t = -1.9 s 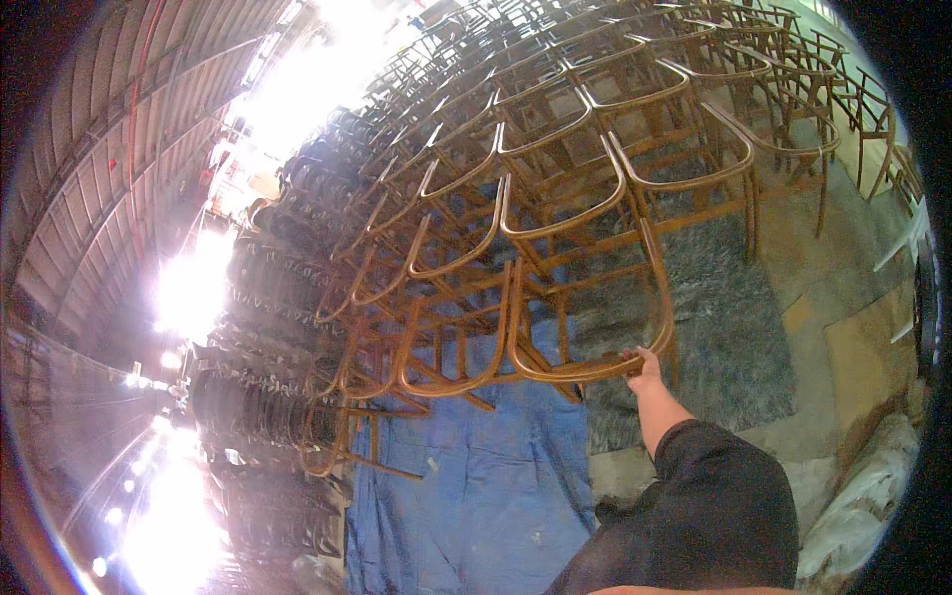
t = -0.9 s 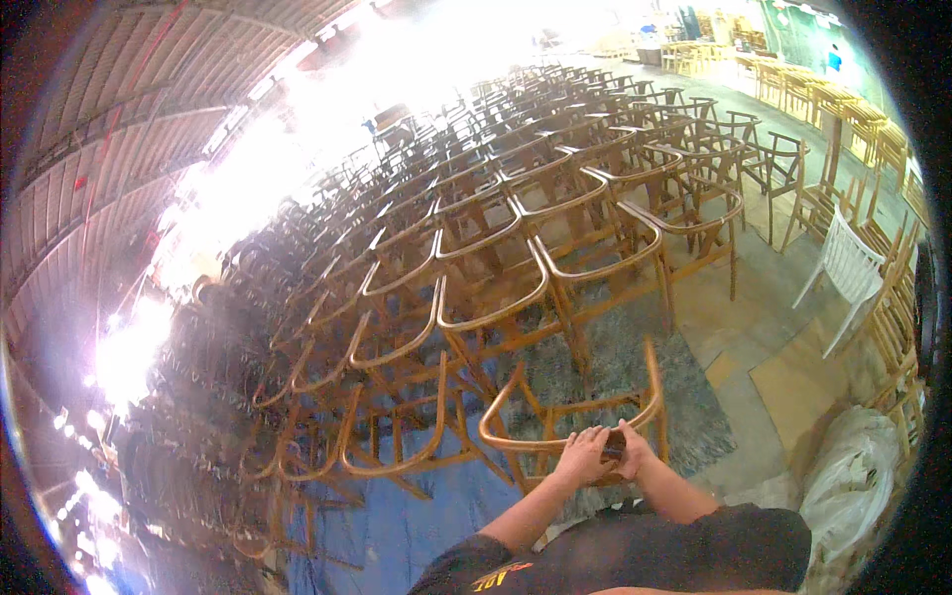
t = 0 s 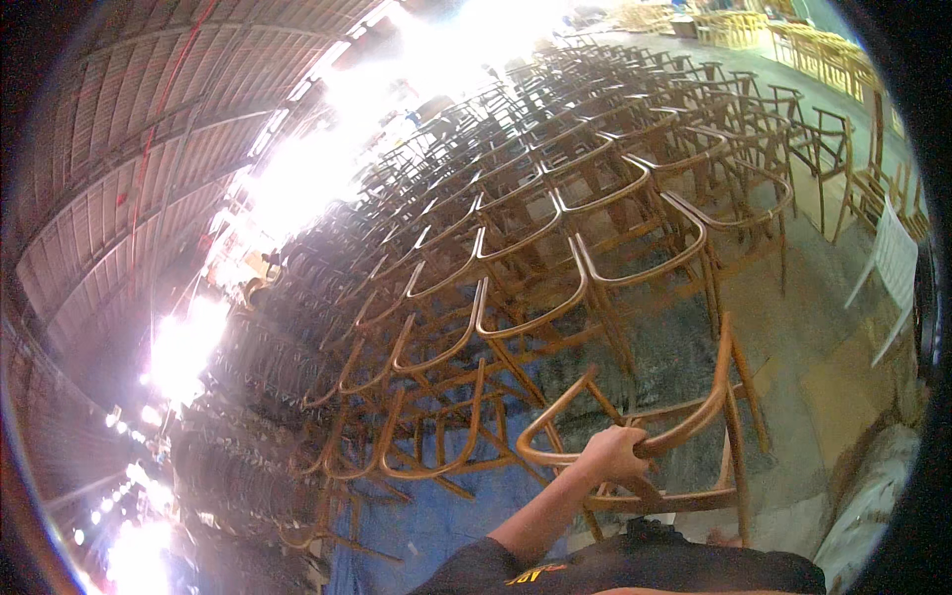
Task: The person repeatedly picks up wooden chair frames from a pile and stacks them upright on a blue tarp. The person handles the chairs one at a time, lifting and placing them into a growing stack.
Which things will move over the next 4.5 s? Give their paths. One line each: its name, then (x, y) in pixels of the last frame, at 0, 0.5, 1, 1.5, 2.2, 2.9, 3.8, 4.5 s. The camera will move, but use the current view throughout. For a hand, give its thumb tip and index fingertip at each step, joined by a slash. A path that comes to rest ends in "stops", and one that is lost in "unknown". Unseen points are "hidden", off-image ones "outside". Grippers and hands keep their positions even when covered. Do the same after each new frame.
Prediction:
brown wooden chair frame: (654, 439) (622, 459) (584, 530) outside outside outside outside hidden
left hand: (646, 463)/(642, 443) (646, 527)/(640, 508) outside outside unknown
right hand: (752, 520)/(750, 517) (777, 470)/(775, 468) (747, 454)/(745, 455) (668, 541)/(664, 535) outside outside outside unknown

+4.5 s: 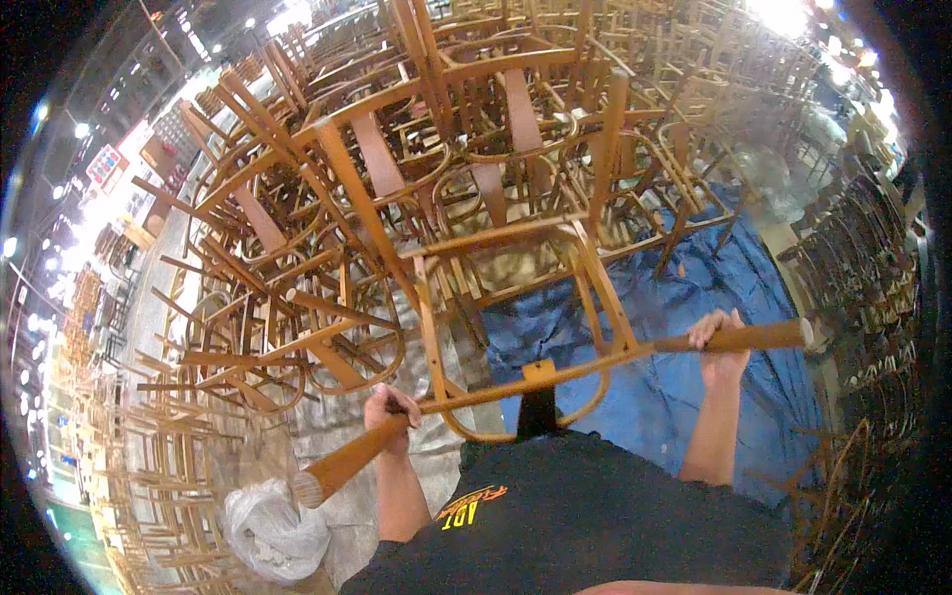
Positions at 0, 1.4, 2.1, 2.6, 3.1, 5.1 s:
brown wooden chair frame: (513, 312) (429, 228) (431, 232) (430, 241) stops
left hand: (374, 379)/(399, 399) (359, 286)/(373, 293) (365, 295)/(378, 293) (374, 311)/(392, 311) (364, 307)/(377, 304) (366, 315)/(363, 312)
right hand: (740, 310)/(715, 336) (563, 204)/(552, 221) (543, 211)/(540, 222) (549, 210)/(537, 217) (550, 207)/(537, 214) (534, 210)/(522, 223)

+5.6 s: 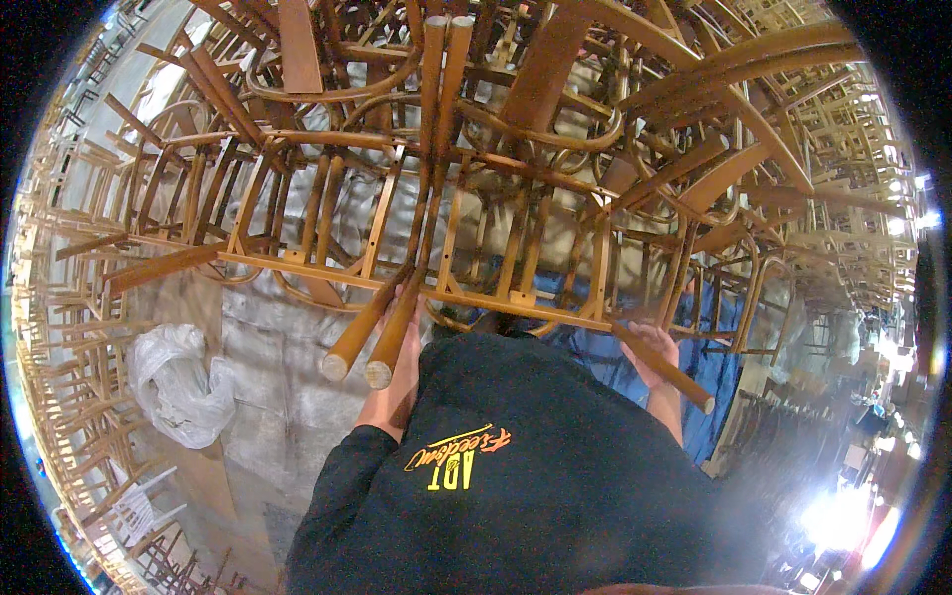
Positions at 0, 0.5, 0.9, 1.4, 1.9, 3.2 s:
brown wooden chair frame: (524, 242) (511, 253) (502, 242) (539, 263) (566, 296) (610, 351)
left hand: (392, 289)/(385, 279) (394, 290)/(385, 282) (394, 295)/(401, 285) (388, 288)/(406, 280) (384, 286)/(396, 278) (390, 285)/(413, 272)
right hand: (661, 322)/(640, 322) (658, 324)/(642, 328) (571, 402)/(574, 408) (655, 362)/(667, 356) (669, 357)/(669, 347) (545, 440)/(546, 442)

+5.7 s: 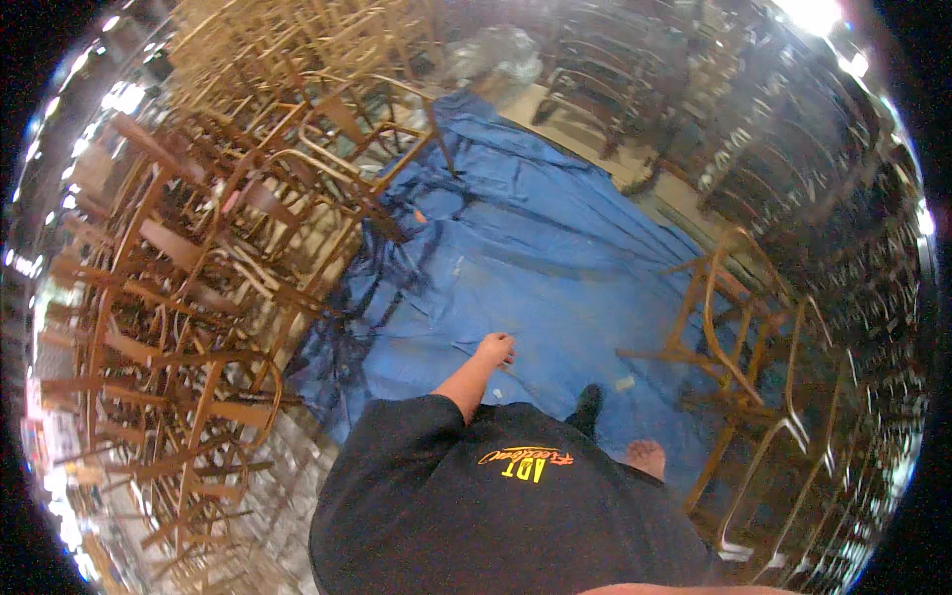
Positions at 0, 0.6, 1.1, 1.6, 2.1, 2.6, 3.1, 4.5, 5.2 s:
brown wooden chair frame: (721, 315) (737, 302) (730, 298) (672, 275) (581, 238) (626, 232) (651, 257) (279, 272) (181, 248)
left hand: (509, 340)/(508, 341) (553, 411)/(541, 415) (549, 384)/(543, 390) (494, 367)/(498, 379) (562, 243)/(556, 241) (590, 257)/(583, 249) (586, 240)/(579, 236) (235, 365)/(254, 368) (182, 389)/(199, 381)
right hand: (640, 435)/(636, 441) (730, 343)/(715, 348) (718, 335)/(708, 338) (699, 308)/(687, 311) (623, 291)/(609, 298) (633, 297)/(621, 302) (708, 376)/(686, 363) (469, 143)/(444, 155) (280, 149)/(282, 174)

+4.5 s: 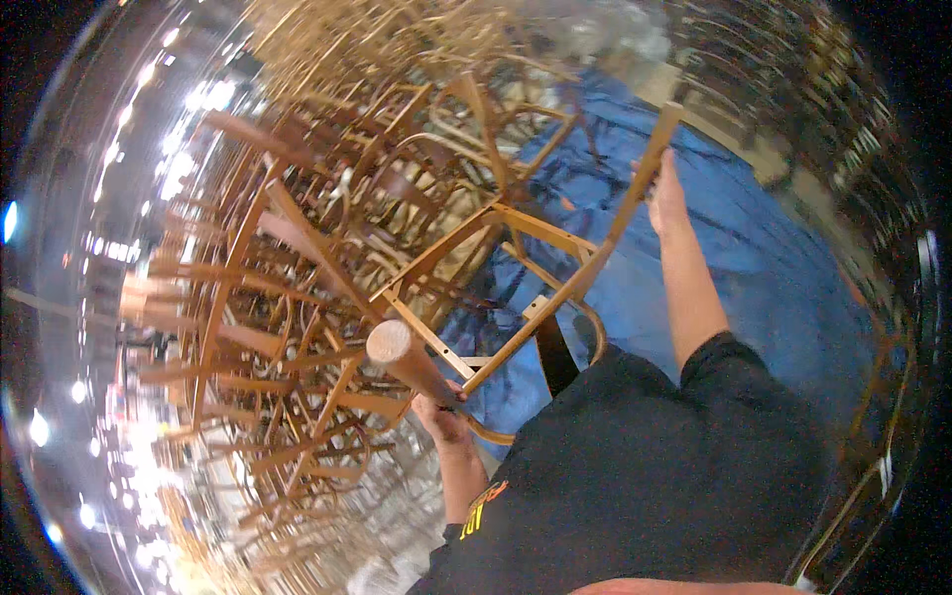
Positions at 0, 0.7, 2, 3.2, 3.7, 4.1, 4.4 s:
brown wooden chair frame: (491, 295) (393, 281) (374, 279) stops
left hand: (420, 389)/(442, 390) (336, 401)/(358, 393) (340, 359)/(351, 359) (350, 366)/(351, 363) (354, 386)/(354, 378) stops
right hand: (678, 152)/(648, 161) (457, 142)/(463, 170) (413, 185)/(419, 195) (411, 212)/(413, 222) (410, 218)/(412, 219) (425, 233)/(420, 227) (426, 230)/(415, 222)

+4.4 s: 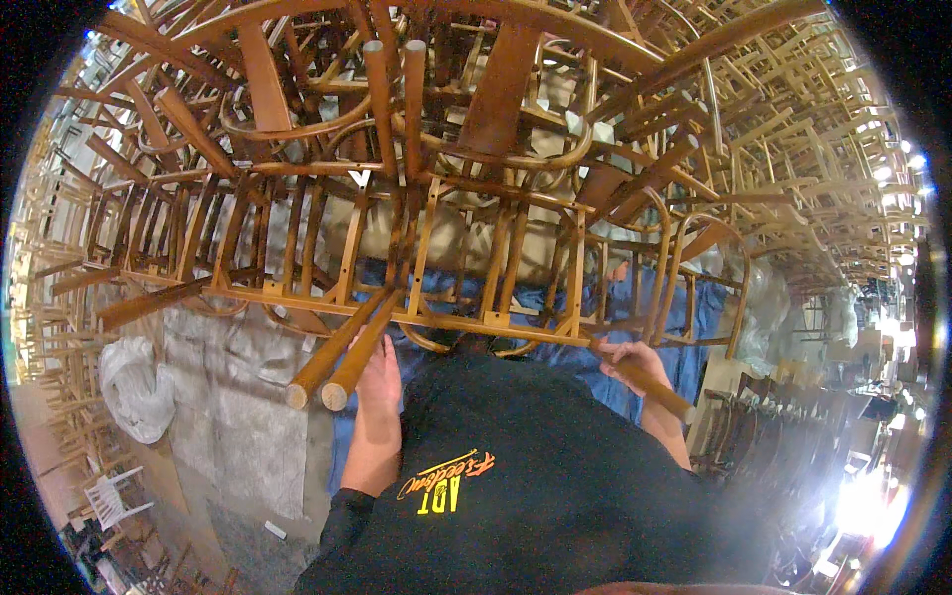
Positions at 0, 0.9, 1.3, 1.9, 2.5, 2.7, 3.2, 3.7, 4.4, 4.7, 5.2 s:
brown wooden chair frame: (495, 260) (491, 260) (488, 263) (492, 280) hidden hidden hidden hidden hidden hidden hidden
left hand: (349, 341)/(356, 327) (358, 332)/(361, 322) (386, 342)/(374, 326) (414, 374)/(418, 367) (546, 493)/(545, 488) (566, 516)/(567, 511) (571, 567)/(570, 563) outside outside outside outside
right hand: (614, 369)/(619, 349) (623, 340)/(615, 340) (629, 321)/(607, 332) (545, 436)/(538, 439) (522, 569)/(517, 560) outside/(483, 590) (455, 566)/(455, 563) (412, 551)/(418, 546) (347, 587)/(345, 583) outside/(317, 594) (283, 594)/(288, 592)

